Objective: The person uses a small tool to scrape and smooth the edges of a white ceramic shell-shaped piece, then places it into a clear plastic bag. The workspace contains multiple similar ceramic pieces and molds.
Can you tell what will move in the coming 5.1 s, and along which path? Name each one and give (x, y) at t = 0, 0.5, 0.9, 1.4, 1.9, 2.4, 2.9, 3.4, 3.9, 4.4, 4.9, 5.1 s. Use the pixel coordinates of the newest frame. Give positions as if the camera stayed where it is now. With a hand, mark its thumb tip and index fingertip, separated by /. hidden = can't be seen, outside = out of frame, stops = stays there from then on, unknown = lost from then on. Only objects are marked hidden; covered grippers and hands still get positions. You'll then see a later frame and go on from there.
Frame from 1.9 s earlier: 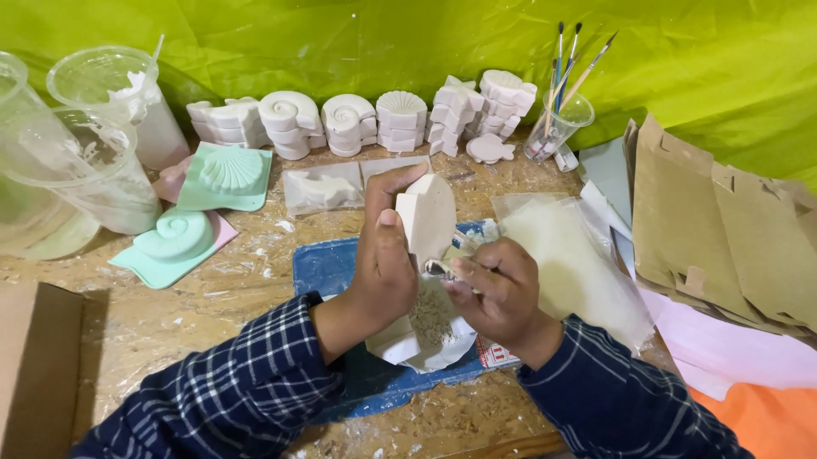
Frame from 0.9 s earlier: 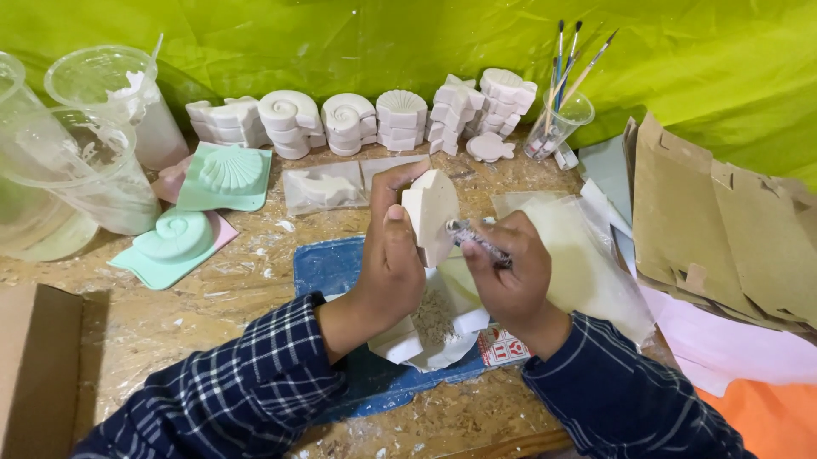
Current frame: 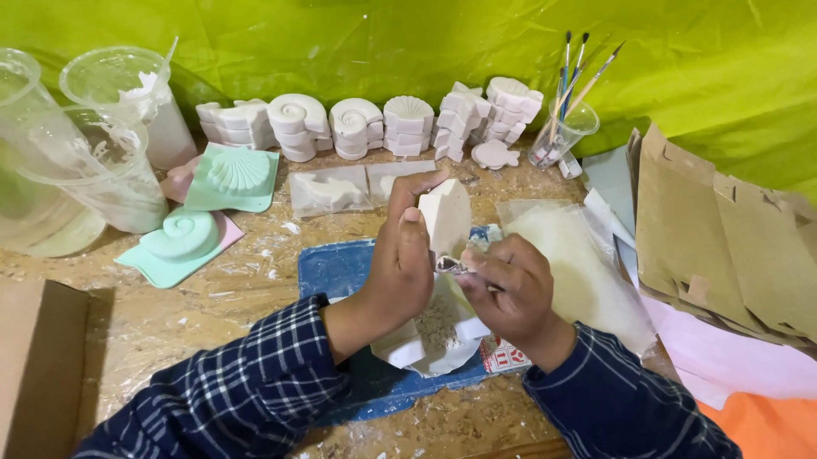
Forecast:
white ceramic scallop shell: (446, 219) (455, 232) (460, 239) (456, 238) (453, 227) (442, 249) (417, 290) (413, 286) (418, 291) (422, 296) (409, 286) (407, 282)
plaster-speckled metal scraping tool: (457, 266) (487, 259) (508, 232) (502, 238) (524, 181) (496, 235) (499, 241) (505, 250) stops
flat wooden stick: hidden hidden hidden hidden (506, 274) (494, 259) (482, 245) (433, 267) (445, 263) (451, 264) (442, 289) (425, 322)
left hand: (407, 219)/(446, 185) (417, 217)/(458, 187) (423, 225)/(466, 198) (421, 221)/(463, 196) (418, 203)/(460, 181) (409, 235)/(443, 208) (391, 290)/(410, 244) (389, 291)/(400, 244) (393, 296)/(404, 244) (397, 305)/(409, 247) (383, 302)/(394, 247) (383, 301)/(388, 246)
right hand: (464, 268)/(469, 257) (478, 255)/(486, 242) (497, 226)/(504, 214) (494, 234)/(503, 222) (509, 178)/(522, 172) (478, 256)/(481, 242) (488, 248)/(486, 235) (456, 277)/(439, 265) (474, 269)/(457, 261) (475, 269)/(457, 262) (465, 291)/(450, 291) (449, 323)/(435, 324)

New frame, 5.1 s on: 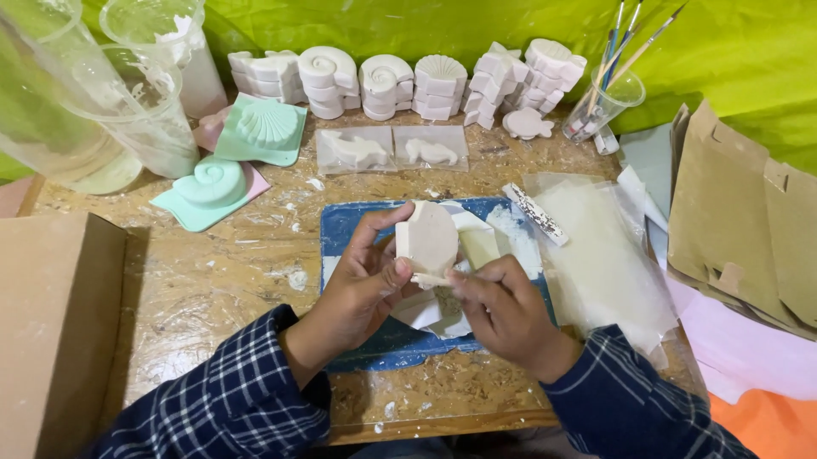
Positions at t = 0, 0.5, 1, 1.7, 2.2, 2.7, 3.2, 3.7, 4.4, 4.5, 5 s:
white ceramic scallop shell: (428, 241) (430, 244) (437, 251) (432, 255) (420, 251) (423, 241) (425, 244) (420, 253) (413, 250) (415, 252) (473, 208)
flat wooden stick: (443, 280) (442, 275) (449, 277) (460, 278) (469, 262) (471, 267) (476, 262) (470, 263) (452, 283) (462, 273) (504, 244)
left hand: (403, 256)/(411, 205) (403, 254)/(413, 213) (413, 260)/(430, 211) (418, 257)/(432, 215) (417, 242)/(424, 214) (439, 283)/(423, 201) (437, 278)/(422, 212) (419, 244)/(421, 225) (408, 234)/(414, 233) (415, 237)/(418, 236) (481, 175)/(464, 195)
right hand: (466, 285)/(452, 284) (467, 283)/(452, 273) (473, 281)/(459, 270) (483, 279)/(465, 272) (493, 260)/(468, 258) (490, 267)/(476, 261) (496, 260)/(479, 255) (489, 263)/(471, 256) (469, 276)/(449, 279) (478, 266)/(457, 268) (523, 243)/(507, 241)

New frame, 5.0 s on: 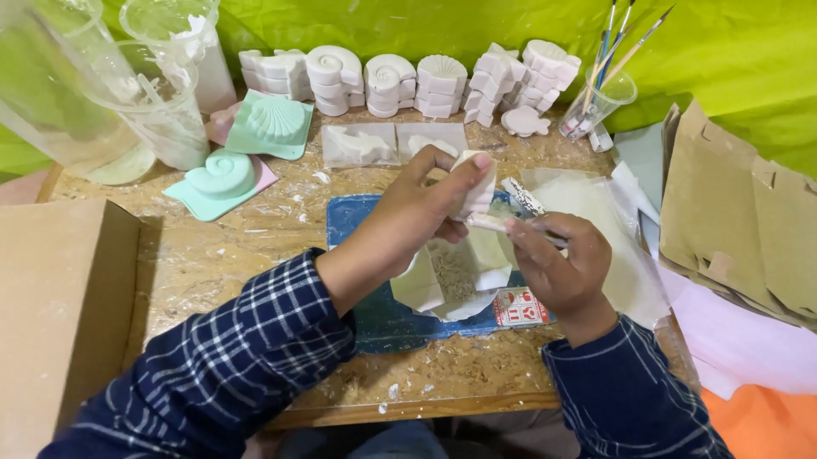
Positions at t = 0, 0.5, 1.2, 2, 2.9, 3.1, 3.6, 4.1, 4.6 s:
white ceramic scallop shell: (474, 189) (461, 200) (453, 196) (444, 179) (445, 186) (446, 179) (461, 204) (470, 215) (472, 220)
flat wooden stick: (503, 226) (492, 226) (478, 233) (495, 224) (480, 209) (540, 158) (532, 227) stops
left hand: (482, 155)/(465, 179) (470, 159)/(470, 192) (452, 146)/(466, 186) (422, 132)/(475, 171) (416, 147)/(455, 182) (411, 138)/(461, 167) (435, 169)/(472, 203) (449, 174)/(473, 221) (469, 198)/(495, 207)
right hand: (521, 225)/(505, 221) (508, 227)/(492, 223) (501, 231)/(480, 226) (510, 232)/(500, 226) (491, 221)/(483, 208) (551, 174)/(549, 157) (447, 284)/(434, 207) (489, 255)/(504, 168) (489, 261)/(476, 185)

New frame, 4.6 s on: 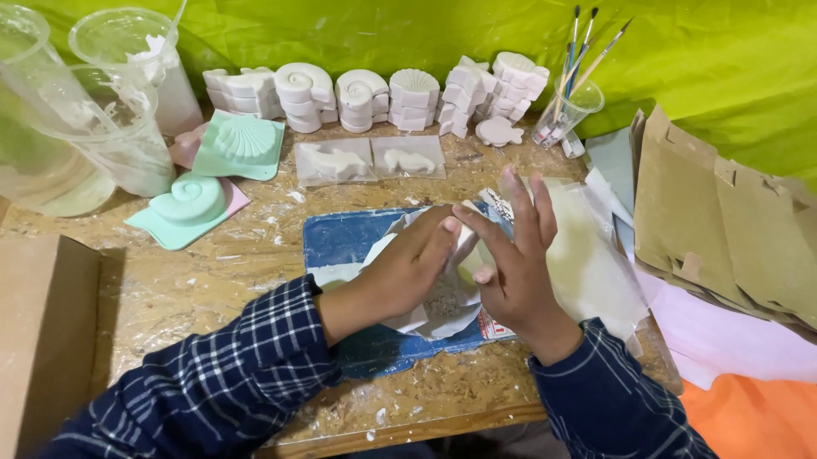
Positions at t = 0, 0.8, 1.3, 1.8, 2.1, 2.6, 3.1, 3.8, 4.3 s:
white ceramic scallop shell: (456, 242) (471, 259) (466, 246) (465, 247) (477, 246) (470, 238) (476, 248) (472, 243) (480, 253)
left hand: (452, 221)/(478, 227) (479, 281)/(493, 213) (479, 288)/(474, 191) (477, 286)/(462, 176) (485, 298)/(487, 190) (472, 284)/(474, 170) (467, 286)/(488, 200) (469, 276)/(486, 197) (465, 268)/(500, 217)
right hand: (474, 284)/(458, 206) (522, 297)/(496, 229) (516, 289)/(479, 212) (443, 303)/(474, 221) (454, 290)/(458, 259) (507, 291)/(480, 216) (489, 277)/(508, 255) (526, 288)/(510, 257) (492, 275)/(530, 219)

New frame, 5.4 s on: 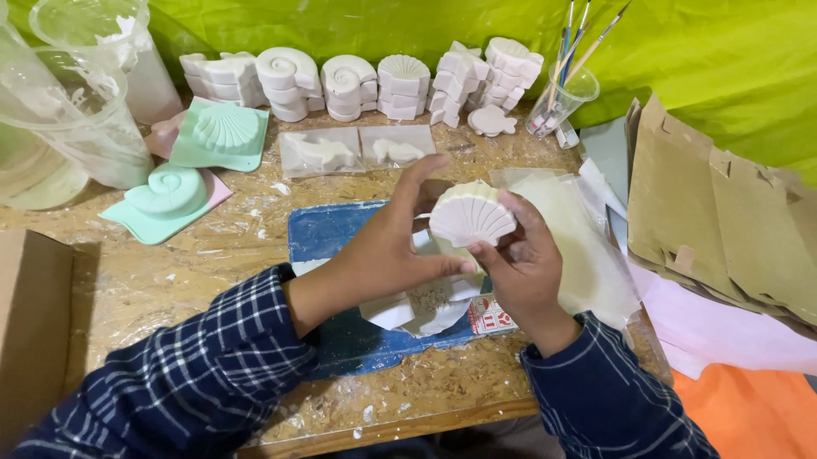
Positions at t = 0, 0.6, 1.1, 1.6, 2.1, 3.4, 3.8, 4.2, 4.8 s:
white ceramic scallop shell: (472, 217) (462, 226) (459, 233) (457, 235) (462, 248) (458, 238) (456, 240) (453, 248) (469, 218)
left hand: (472, 271)/(445, 155) (459, 243)/(459, 209) (458, 248)/(460, 218) (456, 250)/(463, 221) (465, 261)/(476, 234) (457, 253)/(463, 227) (458, 256)/(463, 230) (456, 263)/(456, 241) (459, 245)/(452, 213)
right hand: (481, 245)/(510, 198) (526, 243)/(481, 186) (518, 270)/(468, 209) (549, 267)/(484, 205) (533, 270)/(473, 223) (532, 260)/(479, 201) (505, 271)/(463, 222) (506, 275)/(457, 208) (500, 229)/(504, 186)

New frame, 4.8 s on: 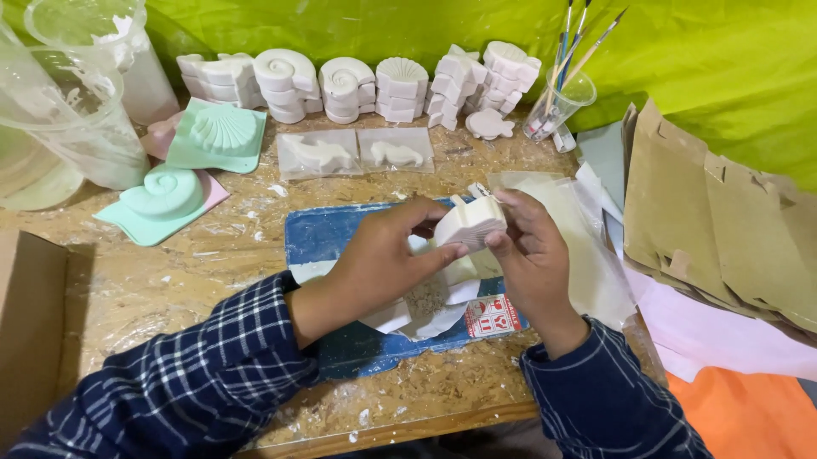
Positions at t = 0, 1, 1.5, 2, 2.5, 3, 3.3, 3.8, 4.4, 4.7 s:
white ceramic scallop shell: (470, 223) (448, 209) (432, 199) (418, 186) (412, 175) (382, 149) (371, 128) (428, 190) (489, 159) (527, 184)
clear plastic bag: (577, 247) (577, 247) (577, 247) (559, 261) (570, 227) (666, 123) (529, 236) hidden hidden (344, 3)
left hand: (460, 250)/(454, 218) (447, 229)/(437, 197) (437, 213)/(428, 174) (426, 200)/(416, 161) (418, 193)/(405, 151) (390, 167)/(405, 129) (397, 191)/(397, 121) (435, 232)/(449, 215) (411, 170)/(431, 178) (382, 141)/(405, 148)
right hand: (501, 234)/(505, 191) (528, 188)/(533, 153) (534, 214)/(530, 205) (537, 207)/(532, 203) (587, 173)/(582, 165) (728, 124)/(729, 96) (583, 146)/(591, 117) (462, 202)/(445, 166) (513, 161)/(492, 159) (539, 167)/(509, 169)

